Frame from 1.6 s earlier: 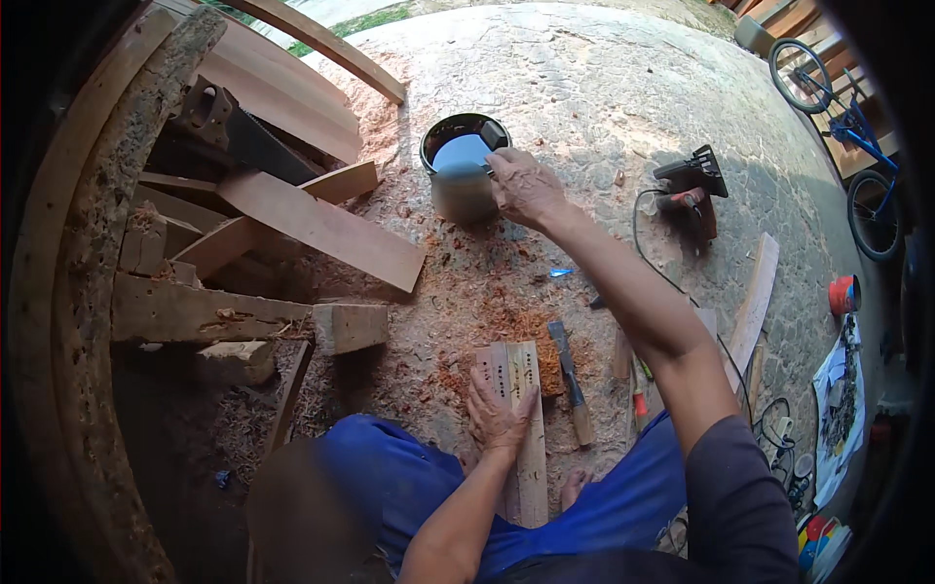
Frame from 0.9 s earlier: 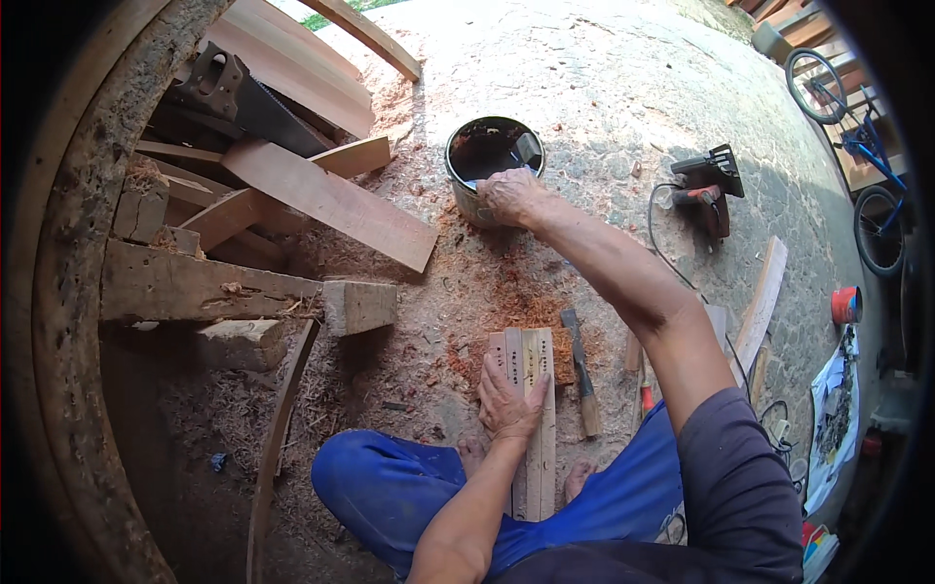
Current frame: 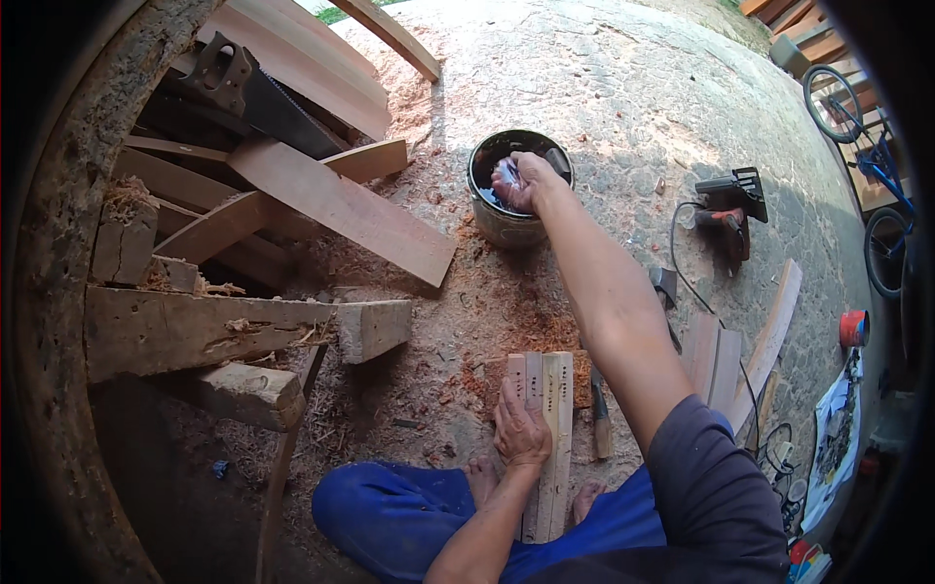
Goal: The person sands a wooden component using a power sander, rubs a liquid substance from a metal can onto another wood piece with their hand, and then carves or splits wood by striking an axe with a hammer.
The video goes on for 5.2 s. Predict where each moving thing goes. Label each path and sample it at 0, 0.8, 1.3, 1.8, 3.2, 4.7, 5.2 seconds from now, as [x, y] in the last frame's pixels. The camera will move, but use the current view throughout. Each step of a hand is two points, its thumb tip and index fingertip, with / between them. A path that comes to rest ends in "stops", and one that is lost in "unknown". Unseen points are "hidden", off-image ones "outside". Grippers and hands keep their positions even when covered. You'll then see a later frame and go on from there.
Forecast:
left hand: [532, 401]/[502, 380] [495, 418]/[502, 424] stops
right hand: [511, 152]/[503, 158] [523, 362]/[524, 371] [523, 418]/[511, 389] [508, 162]/[512, 172] [522, 153]/[518, 161] [556, 420]/[548, 381] [565, 399]/[555, 367]

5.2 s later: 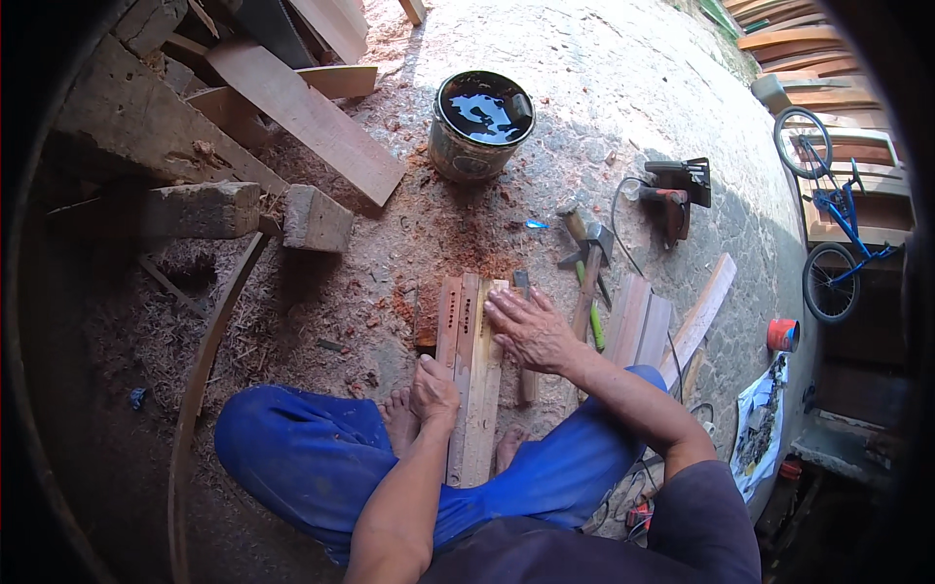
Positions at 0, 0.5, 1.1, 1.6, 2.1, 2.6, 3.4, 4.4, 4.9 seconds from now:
right hand: [500, 332]/[492, 298] [478, 85]/[474, 95] [475, 124]/[480, 135] [457, 322]/[455, 314] [474, 367]/[455, 336] [479, 340]/[472, 303] [486, 120]/[485, 126] [448, 305]/[443, 294] [466, 363]/[449, 334]

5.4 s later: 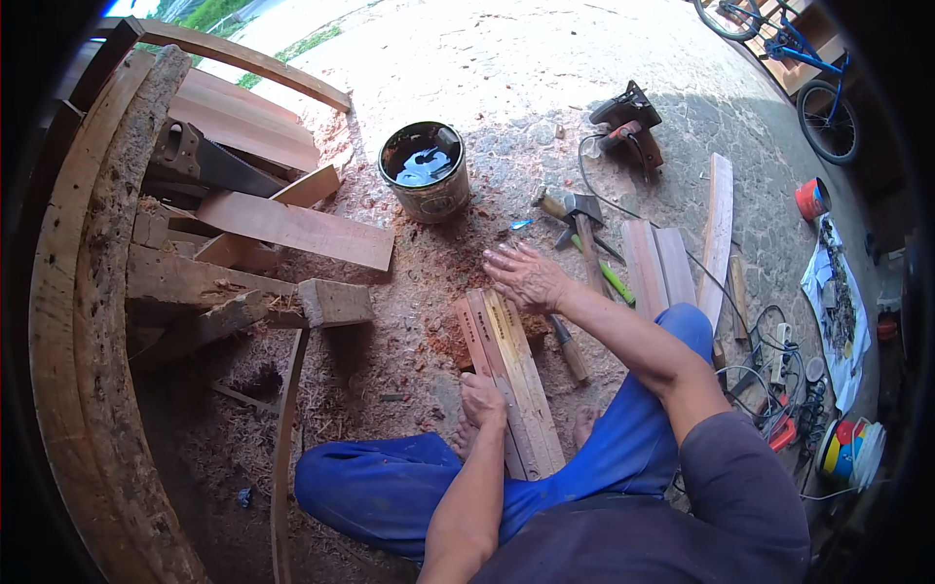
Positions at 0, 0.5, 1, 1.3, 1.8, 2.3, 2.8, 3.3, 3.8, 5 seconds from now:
axe-head hammer with brown wooden handle: [587, 239] [587, 239] [587, 239] [587, 239] [587, 239] [587, 239] [587, 239] [587, 240] [584, 234] [630, 381]
large chisel with mushroomed wooden handle: [557, 209] [557, 209] [557, 209] [557, 209] [557, 209] [557, 209] [557, 209] [557, 209] [557, 209] [488, 263]
left hand: [464, 372]/[478, 383] [457, 371]/[466, 379] [458, 381]/[464, 388] [462, 385]/[466, 391] [421, 251]/[418, 240] [289, 251]/[267, 219] [471, 165]/[457, 146] [433, 254]/[437, 249] [435, 256]/[438, 249] [550, 270]/[531, 262]
right hand: [500, 292]/[487, 268] [548, 325]/[553, 321] [532, 353]/[536, 360] [553, 344]/[569, 350] [681, 307]/[687, 256] [695, 374]/[697, 332] [635, 217]/[634, 214] [583, 237]/[597, 225] [575, 231]/[587, 212] [620, 386]/[617, 367]

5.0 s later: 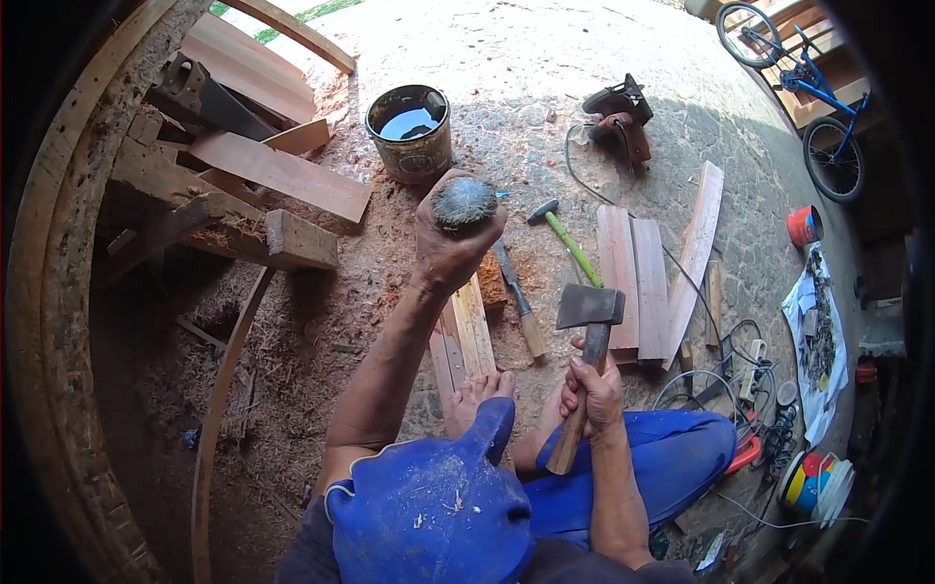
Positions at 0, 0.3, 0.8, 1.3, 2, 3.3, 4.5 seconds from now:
axe-head hammer with brown wooden handle: [589, 355] [577, 355] [579, 355] [575, 354] [543, 206] [629, 251] [558, 238]
large chisel with mushroomed wooden handle: [462, 222] [454, 232] [452, 231] [459, 226] [444, 232] [458, 222] [462, 214]
left hand: [510, 212]/[492, 202] [495, 217]/[481, 210] [489, 219]/[474, 208] [483, 206]/[471, 206] [488, 218]/[477, 214] [498, 203]/[482, 206] [490, 198]/[481, 199]
right hand: [577, 360]/[577, 341] [559, 364]/[563, 347] [561, 361]/[564, 347] [557, 360]/[561, 344] [556, 272]/[569, 173] [605, 306]/[616, 243] [568, 284]/[567, 215]

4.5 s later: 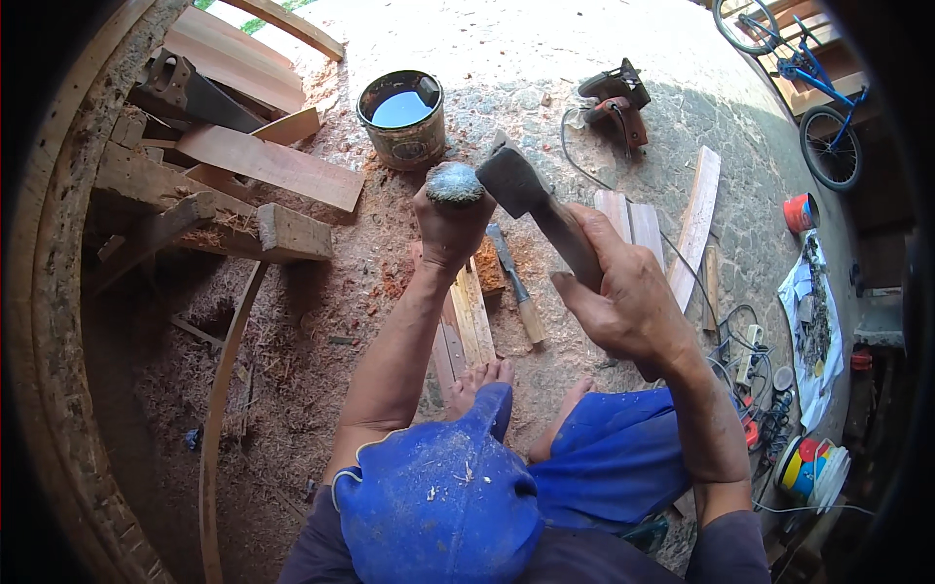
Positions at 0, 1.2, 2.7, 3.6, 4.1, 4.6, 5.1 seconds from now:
axe-head hammer with brown wooden handle: [558, 231] [566, 228] [489, 165] [476, 50] [473, 161] [487, 166] [502, 208]
large chisel with mushroomed wooden handle: [454, 201] [375, 247] [440, 197] [434, 174] [442, 196] [444, 195] [464, 258]
left hand: [484, 187]/[475, 188] [371, 210]/[377, 224] [476, 180]/[462, 168] [469, 161]/[462, 157] [466, 167]/[457, 156] [472, 160]/[462, 154] [500, 246]/[492, 243]
right hand: [568, 277]/[567, 207] [582, 270]/[575, 199] [534, 207]/[513, 141] [525, 125]/[497, 43] [521, 200]/[500, 138] [532, 203]/[505, 144] [531, 242]/[512, 188]

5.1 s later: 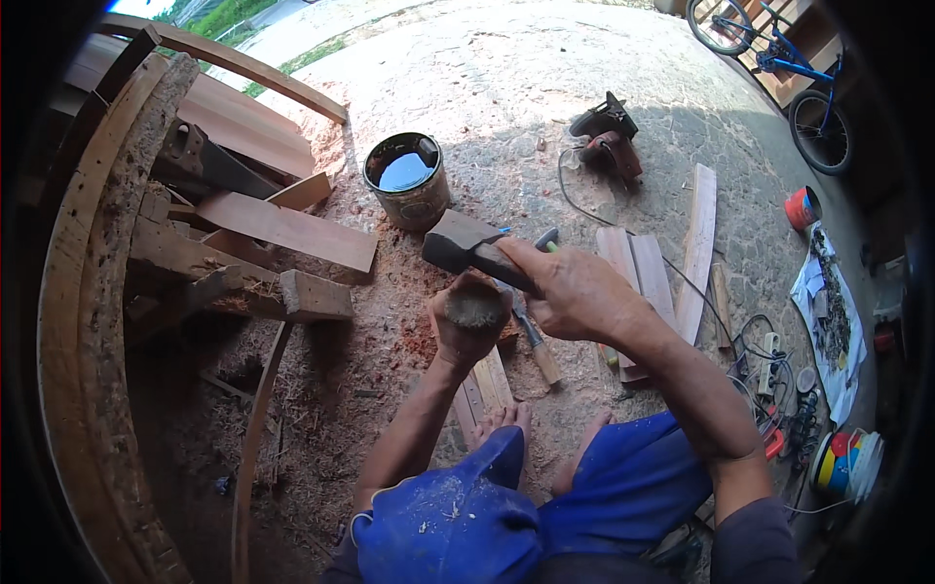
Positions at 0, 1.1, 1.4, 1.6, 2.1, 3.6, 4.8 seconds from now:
axe-head hammer with brown wooden handle: [500, 263] [584, 293] [583, 295] [586, 301] [514, 303] [598, 351] [577, 345]
large chisel with mushroomed wooden handle: [472, 311] [446, 279] [432, 289] [460, 292] [461, 307] [454, 261] [438, 261]
left hand: [505, 296]/[497, 295] [477, 258]/[462, 262] [464, 264]/[454, 271] [480, 264]/[469, 271] [498, 277]/[485, 262] [493, 236]/[477, 241] [474, 236]/[466, 248]
right hand: [530, 292]/[508, 243] [579, 337]/[576, 271] [577, 338]/[576, 273] [577, 344]/[577, 272] [548, 337]/[527, 277] [582, 386]/[589, 344] [559, 374]/[568, 326]

